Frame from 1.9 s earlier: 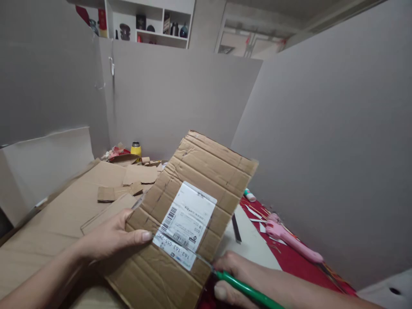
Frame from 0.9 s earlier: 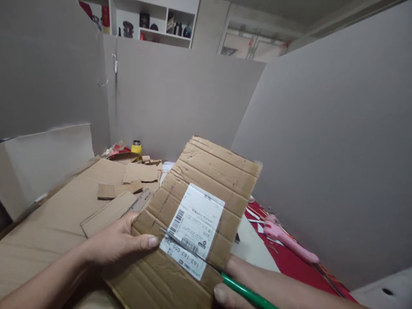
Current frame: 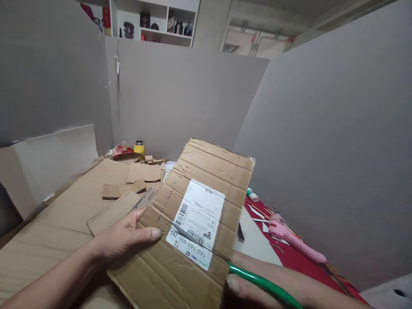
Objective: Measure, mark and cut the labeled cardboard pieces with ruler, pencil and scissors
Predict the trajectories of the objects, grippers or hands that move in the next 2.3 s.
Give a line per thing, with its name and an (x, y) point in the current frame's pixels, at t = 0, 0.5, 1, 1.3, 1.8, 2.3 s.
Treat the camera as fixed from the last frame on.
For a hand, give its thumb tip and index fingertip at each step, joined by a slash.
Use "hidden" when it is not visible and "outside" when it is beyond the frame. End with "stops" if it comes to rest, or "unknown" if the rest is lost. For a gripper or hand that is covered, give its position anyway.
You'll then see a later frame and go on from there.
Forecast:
brown cardboard piece with white shipping label: (188, 223) (190, 224) (192, 223) (188, 219) (173, 207) (141, 168)
scissors with green and orange handles: (227, 264) (226, 268) (225, 274) (223, 260) (230, 241) (238, 223)
left hand: (160, 231)/(169, 215) (163, 237)/(174, 222) (163, 231)/(173, 223) (162, 224)/(170, 226) (151, 208)/(158, 209) (142, 192)/(138, 197)
right hand: (228, 280)/(186, 276) (226, 291)/(184, 271) outside/(218, 298) (226, 299)/(226, 279) unknown

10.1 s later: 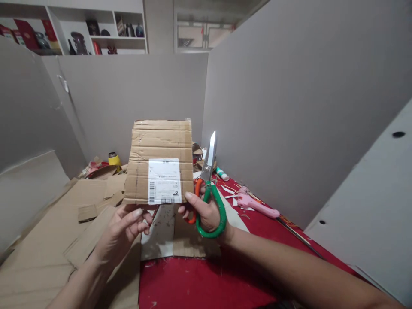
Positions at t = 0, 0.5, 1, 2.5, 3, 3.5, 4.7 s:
brown cardboard piece with white shipping label: (160, 163) (155, 170) (150, 178) (111, 169) (116, 176) (118, 177) (120, 175)
scissors with green and orange handles: (207, 183) (202, 187) (194, 197) (172, 225) hidden hidden (172, 229)
left hand: (145, 210)/(149, 203) (160, 217)/(160, 219) (160, 215)/(167, 216) (147, 195)/(144, 193) (145, 200)/(146, 202) (145, 201)/(151, 210) (147, 203)/(151, 207)
right hand: (184, 191)/(181, 203) (180, 196)/(176, 207) (174, 204)/(171, 219) (166, 246)/(156, 235) unknown

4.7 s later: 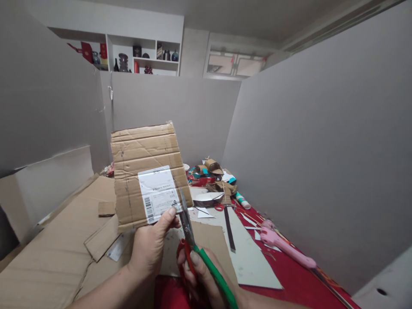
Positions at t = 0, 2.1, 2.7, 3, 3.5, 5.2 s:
brown cardboard piece with white shipping label: (149, 178) (149, 183) (149, 184) (153, 186) (153, 186) (158, 190)
scissors with green and orange handles: (192, 245) (197, 233) (198, 234) (199, 231) (200, 234) (202, 232)
left hand: (172, 210)/(172, 215) (150, 191)/(147, 180) (151, 191)/(147, 177) (155, 194)/(152, 181) (157, 193)/(154, 182) (160, 197)/(158, 183)
right hand: (190, 252)/(182, 268) (195, 239)/(199, 261) (195, 241)/(201, 261) (196, 238)/(198, 256) (198, 241)/(202, 264) (200, 236)/(204, 266)

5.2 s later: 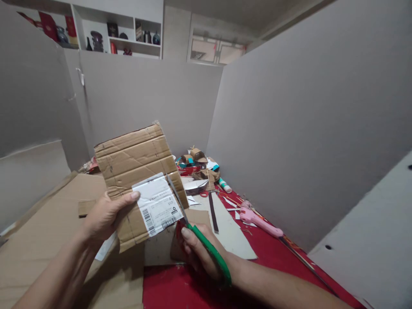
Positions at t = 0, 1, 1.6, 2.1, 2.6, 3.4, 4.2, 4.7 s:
brown cardboard piece with white shipping label: (140, 185) (142, 194) (143, 196) (146, 200) (147, 202) (146, 207) stops
scissors with green and orange handles: (187, 222) (190, 224) stops
left hand: (142, 192)/(140, 178) (141, 191)/(138, 187) (141, 192)/(140, 188) (145, 195)/(144, 183) (147, 196)/(145, 182) (141, 189)/(134, 174) stops
right hand: (184, 228)/(189, 254) (185, 230)/(187, 247) (189, 234)/(192, 252) (181, 230)/(178, 240) (184, 233)/(184, 245) (176, 234)/(182, 242) (184, 232)/(179, 246) (175, 241)/(176, 239)

